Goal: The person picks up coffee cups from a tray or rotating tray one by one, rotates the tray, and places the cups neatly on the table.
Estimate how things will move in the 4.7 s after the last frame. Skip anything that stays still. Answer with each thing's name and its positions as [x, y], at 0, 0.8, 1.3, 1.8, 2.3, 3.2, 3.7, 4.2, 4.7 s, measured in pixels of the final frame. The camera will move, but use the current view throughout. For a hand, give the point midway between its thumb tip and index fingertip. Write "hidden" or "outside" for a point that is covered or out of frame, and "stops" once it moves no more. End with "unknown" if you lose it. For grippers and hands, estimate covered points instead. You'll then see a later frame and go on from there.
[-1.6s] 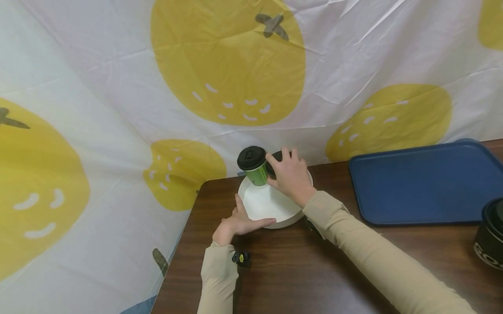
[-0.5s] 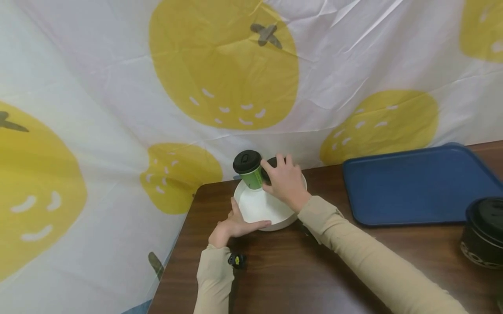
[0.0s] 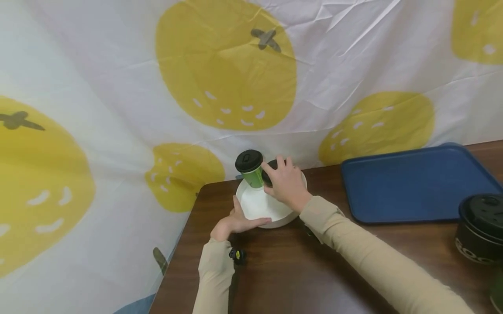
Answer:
green coffee cup with black lid: [275, 176] [277, 181] [279, 186] [283, 192] [288, 197] [302, 208] [309, 213] [318, 217] [331, 220]
right hand: [259, 173] [260, 173] [261, 178] [265, 185] [269, 189] [280, 196] [287, 200] [294, 204] [305, 206]

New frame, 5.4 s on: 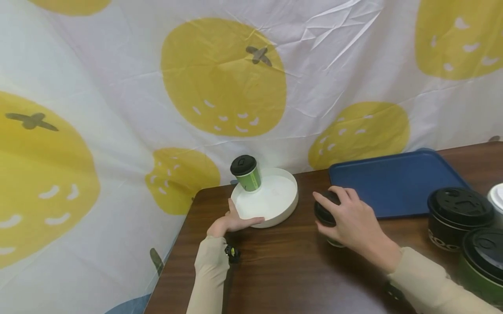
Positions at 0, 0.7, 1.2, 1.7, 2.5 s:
green coffee cup with black lid: [331, 216] [356, 217] [380, 217] [391, 216] [408, 217]
right hand: [307, 204] [330, 202] [354, 201] [361, 202] [334, 211]

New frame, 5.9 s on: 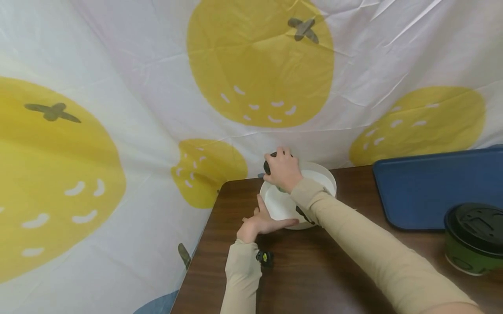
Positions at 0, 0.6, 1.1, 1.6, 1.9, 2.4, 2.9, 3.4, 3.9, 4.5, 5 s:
green coffee cup with black lid: [277, 171] [278, 173] [279, 174] [280, 175] [281, 176] [282, 176] [282, 178] [283, 179] [284, 178] [284, 180] [287, 183]
right hand: [260, 165] [261, 167] [262, 168] [263, 168] [263, 169] [264, 169] [265, 171] [265, 172] [265, 171] [266, 174] [269, 176]

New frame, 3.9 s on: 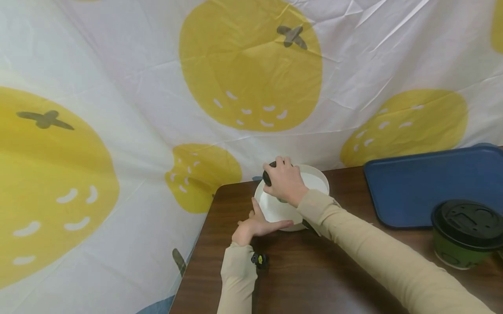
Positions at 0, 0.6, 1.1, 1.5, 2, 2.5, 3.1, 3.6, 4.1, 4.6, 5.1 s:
green coffee cup with black lid: [277, 181] [278, 182] [281, 185] [283, 188] [286, 190] [286, 190] [291, 195] stops
right hand: [259, 174] [260, 176] [263, 179] [265, 181] [267, 183] [269, 184] [273, 188] stops

